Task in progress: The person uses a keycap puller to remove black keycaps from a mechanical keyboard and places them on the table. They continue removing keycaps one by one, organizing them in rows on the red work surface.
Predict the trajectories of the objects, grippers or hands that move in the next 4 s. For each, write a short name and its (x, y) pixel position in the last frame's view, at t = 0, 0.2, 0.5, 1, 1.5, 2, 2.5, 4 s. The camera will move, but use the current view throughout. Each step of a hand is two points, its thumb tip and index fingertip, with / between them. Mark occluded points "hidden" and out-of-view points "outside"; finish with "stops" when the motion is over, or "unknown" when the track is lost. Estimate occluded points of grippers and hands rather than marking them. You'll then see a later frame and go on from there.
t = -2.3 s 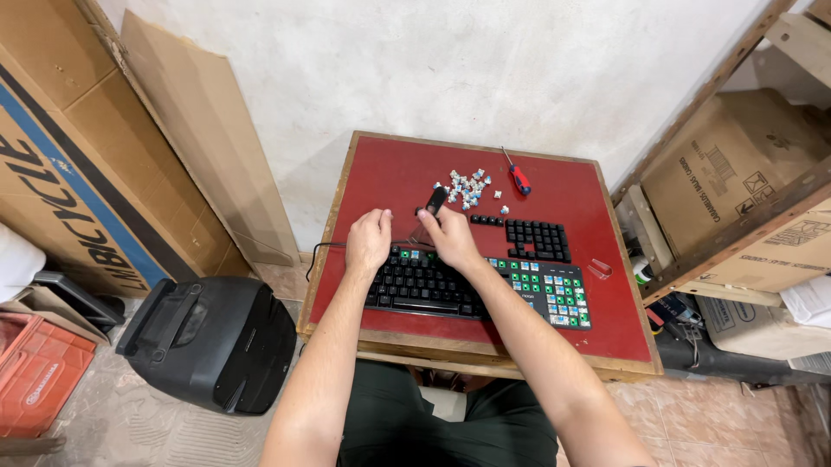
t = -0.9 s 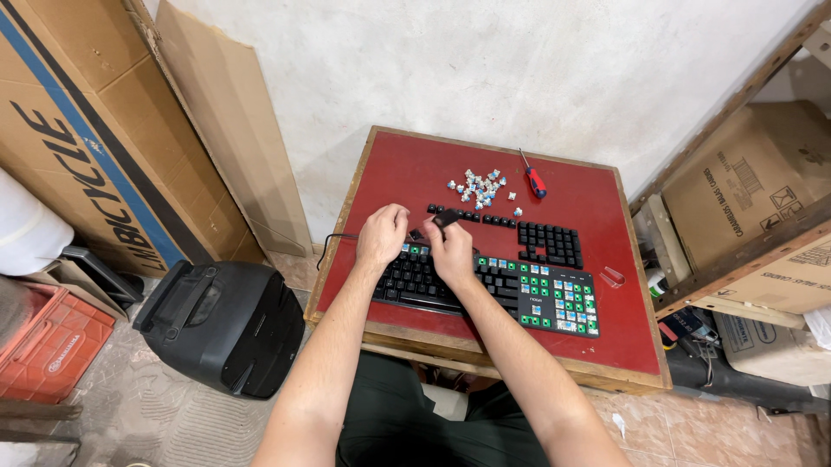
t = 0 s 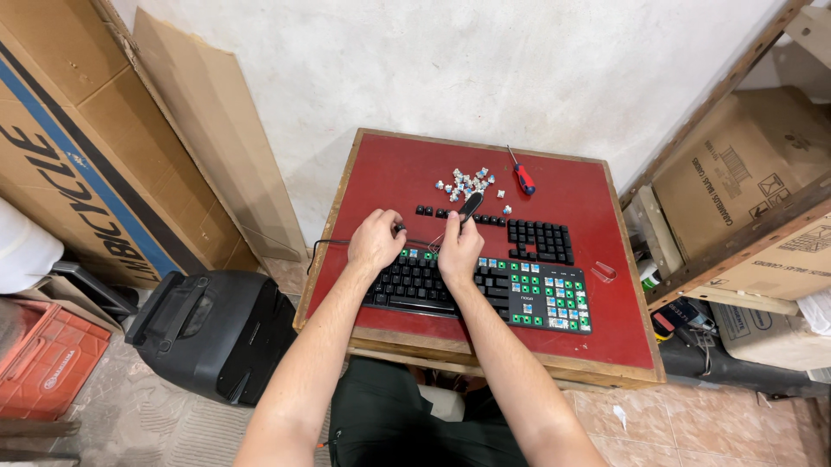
small black keycap: (399, 227) (401, 219) (404, 210) (411, 206) (410, 207) (410, 207) hidden (411, 206)
left hand: (404, 235)/(400, 224) (405, 227)/(403, 220) (409, 222)/(406, 204) (410, 211)/(411, 204) (409, 212)/(412, 206) (409, 212)/(412, 206) (423, 196)/(420, 192) (384, 189)/(399, 206)
right hand: (454, 213)/(448, 228) (460, 213)/(451, 228) (460, 213)/(452, 229) (457, 213)/(450, 229) (457, 213)/(449, 228) (456, 212)/(449, 228) (439, 213)/(436, 227) (425, 213)/(417, 223)

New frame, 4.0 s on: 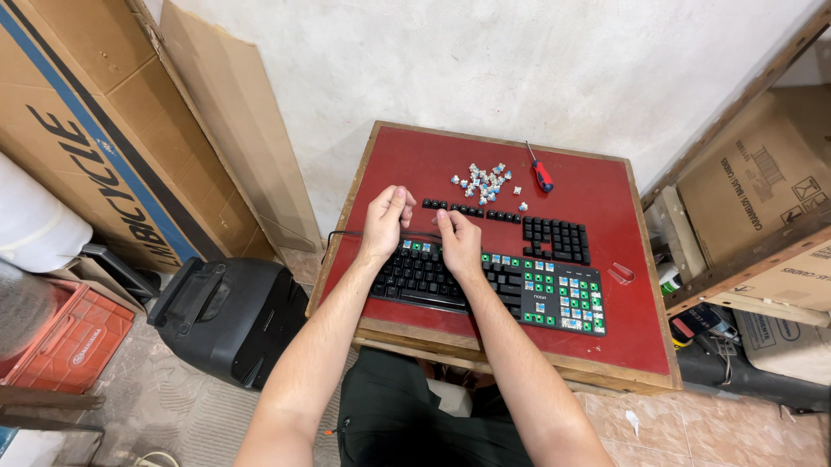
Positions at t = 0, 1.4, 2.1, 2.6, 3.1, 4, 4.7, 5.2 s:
black-handled wire keycap puller: hidden (398, 197) (392, 192) (421, 209) (360, 214) (378, 176) (375, 205) (376, 193)
small black keycap: hidden (433, 220) (440, 212) (436, 212) (412, 204) stops
left hand: (400, 186)/(414, 203) (366, 170)/(385, 174) (367, 152)/(378, 162) (434, 217)/(438, 207) (412, 208)/(413, 204) (391, 168)/(399, 173) (386, 193)/(397, 196) (388, 178)/(400, 176)
right hand: (440, 211)/(432, 220) (428, 227)/(435, 212) (436, 219)/(442, 206) (438, 220)/(439, 204) (461, 217)/(455, 212) (458, 221)/(451, 215) stops

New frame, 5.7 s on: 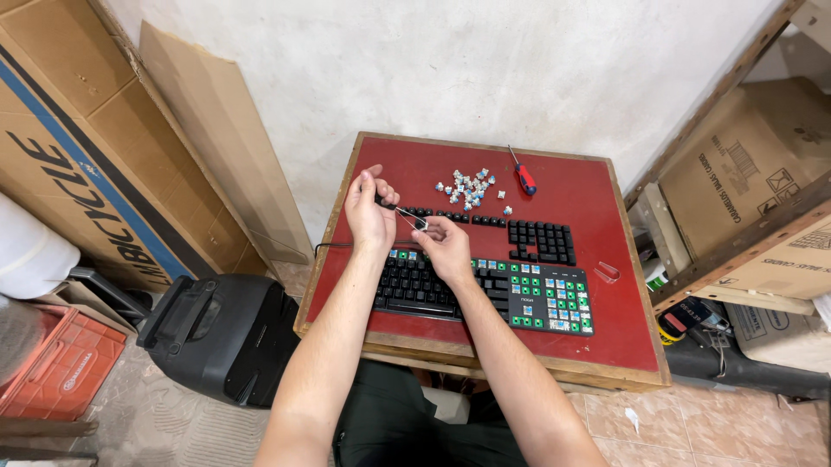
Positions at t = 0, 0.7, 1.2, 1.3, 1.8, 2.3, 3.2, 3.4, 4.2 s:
black-handled wire keycap puller: (387, 205) (363, 192) (404, 214) (404, 215) hidden hidden (341, 222) (341, 221) (368, 245)
small black keycap: (421, 224) (424, 223) (426, 224) (426, 224) (430, 220) (381, 209) (392, 210) stops
white and blue key switch: (425, 227) (427, 227) (428, 227) (428, 226) (431, 226) (437, 228) stops
left hand: (364, 170)/(378, 167) (384, 171)/(381, 174) (424, 221)/(419, 229) (424, 220)/(419, 228) (428, 217)/(422, 227) (387, 218)/(385, 211) (394, 215)/(397, 206) (394, 215)/(397, 206) (428, 234)/(420, 238)
right hand: (417, 232)/(422, 220) (422, 226)/(427, 217) (422, 227)/(426, 223) (421, 227)/(423, 225) (427, 225)/(427, 226) (436, 225)/(435, 224) stops

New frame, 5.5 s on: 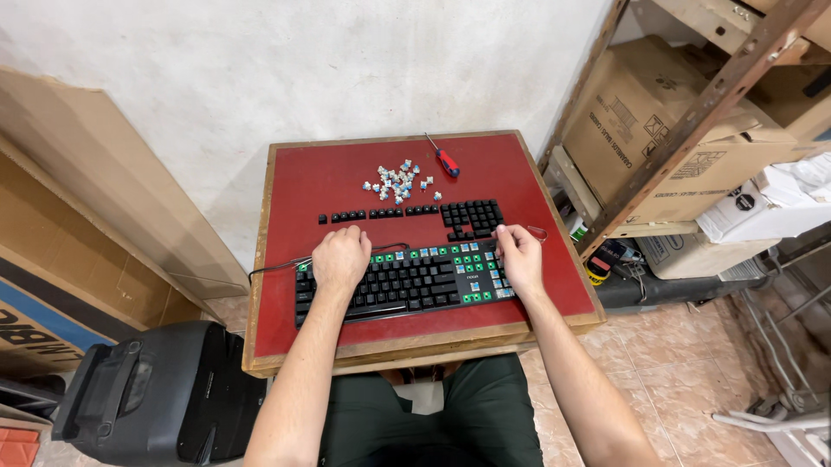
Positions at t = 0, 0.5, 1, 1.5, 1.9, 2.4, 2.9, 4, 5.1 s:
black-handled wire keycap puller: (305, 261) (380, 245) (463, 227) (474, 228) (460, 235) (451, 242) (462, 218) (446, 242) (475, 228)
wide black keycap: (443, 259) (443, 259) hidden hidden hidden hidden hidden hidden (430, 247)
left hand: (361, 237)/(355, 243) (381, 218)/(388, 205) (446, 220)/(450, 201) (421, 246)/(423, 243) (422, 246)/(423, 244) (423, 247)/(424, 244) (423, 248)/(423, 246) (423, 248)/(424, 246) (432, 259)/(425, 246)
right hand: (502, 227)/(493, 235) (492, 235)/(487, 240) (451, 236)/(454, 235) (466, 230)/(463, 230) (449, 239)/(451, 237) (445, 249)/(447, 245) (454, 218)/(455, 216) (442, 246)/(445, 243) (468, 224)/(461, 227)

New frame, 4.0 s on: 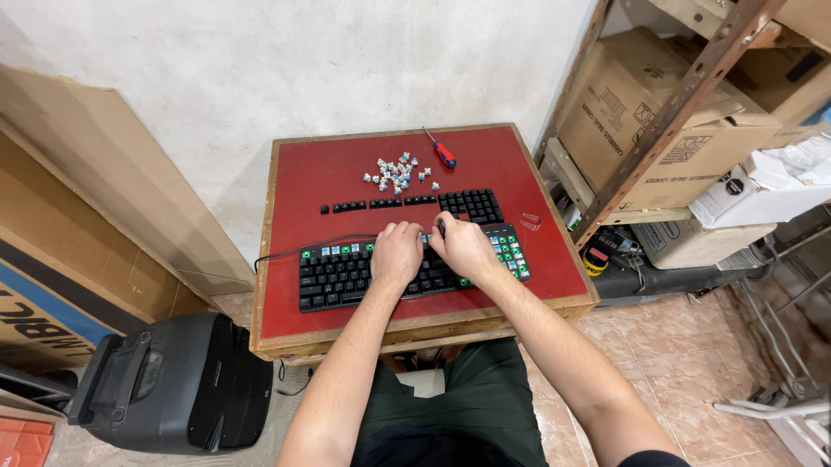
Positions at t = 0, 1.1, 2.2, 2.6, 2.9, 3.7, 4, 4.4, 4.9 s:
black-handled wire keycap puller: (440, 227) (468, 213) (463, 220) (462, 211) (460, 215) (433, 226) (433, 227) (480, 210) (480, 212)
wide black keycap: hidden (426, 234) (422, 231) (417, 228) (418, 228) (419, 228) (420, 230) (462, 204) (458, 213)
white and blue key switch: hidden hidden (417, 235) (413, 230) (412, 231) (412, 232) (410, 233) (409, 225) (412, 186)
left hand: (419, 235)/(420, 234) (427, 244)/(420, 231) (416, 236)/(411, 219) (413, 234)/(411, 218) (415, 234)/(413, 221) (417, 236)/(415, 226) (412, 234)/(412, 224) (410, 231)/(407, 223) (414, 191)/(415, 184)
right hand: (436, 230)/(439, 228) (461, 210)/(455, 213) (441, 218)/(443, 219) (441, 208)/(444, 213) (444, 213)/(445, 219) (421, 234)/(422, 227) (425, 231)/(426, 224) (463, 210)/(465, 214) (457, 218)/(463, 217)

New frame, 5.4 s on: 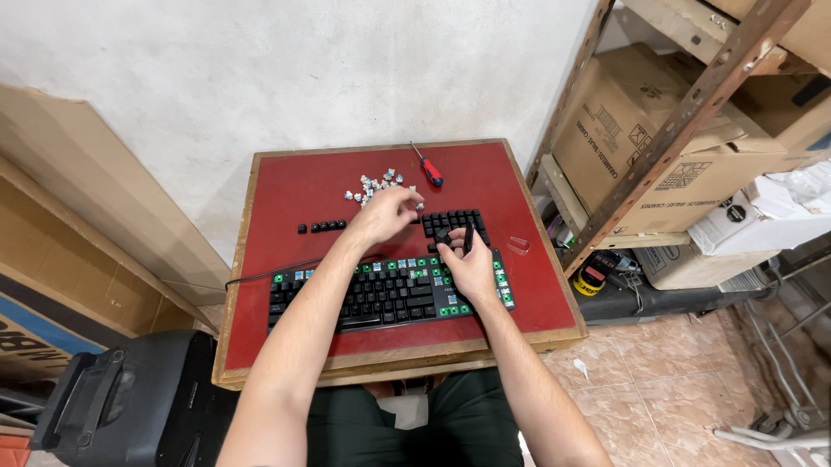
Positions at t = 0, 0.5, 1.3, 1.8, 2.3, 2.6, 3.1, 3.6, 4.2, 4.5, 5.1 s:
black-handled wire keycap puller: (467, 239) (469, 241) (470, 241) (470, 240) (475, 235) (469, 233) (428, 240) (411, 256) (416, 254) (408, 256) (435, 249)
wide black keycap: (443, 239) (419, 237) (415, 227) stops
left hand: (415, 215)/(421, 201) (414, 243)/(414, 232) (410, 234)/(409, 231) (410, 233)/(409, 229) (404, 241)/(399, 241) (385, 255)/(382, 256) (387, 255)/(384, 255) (387, 256)/(382, 257) (385, 255)/(380, 256) (386, 256)/(382, 257) (395, 275)/(394, 251)
right hand: (443, 247)/(450, 237) (444, 248)/(448, 237) (445, 246)/(449, 241) (444, 246)/(448, 241) (470, 237)/(452, 239) (467, 234)/(447, 246) (414, 245)/(417, 251) (395, 256)/(405, 264) (399, 254)/(406, 262) (392, 256)/(406, 266) (419, 244)/(414, 259)

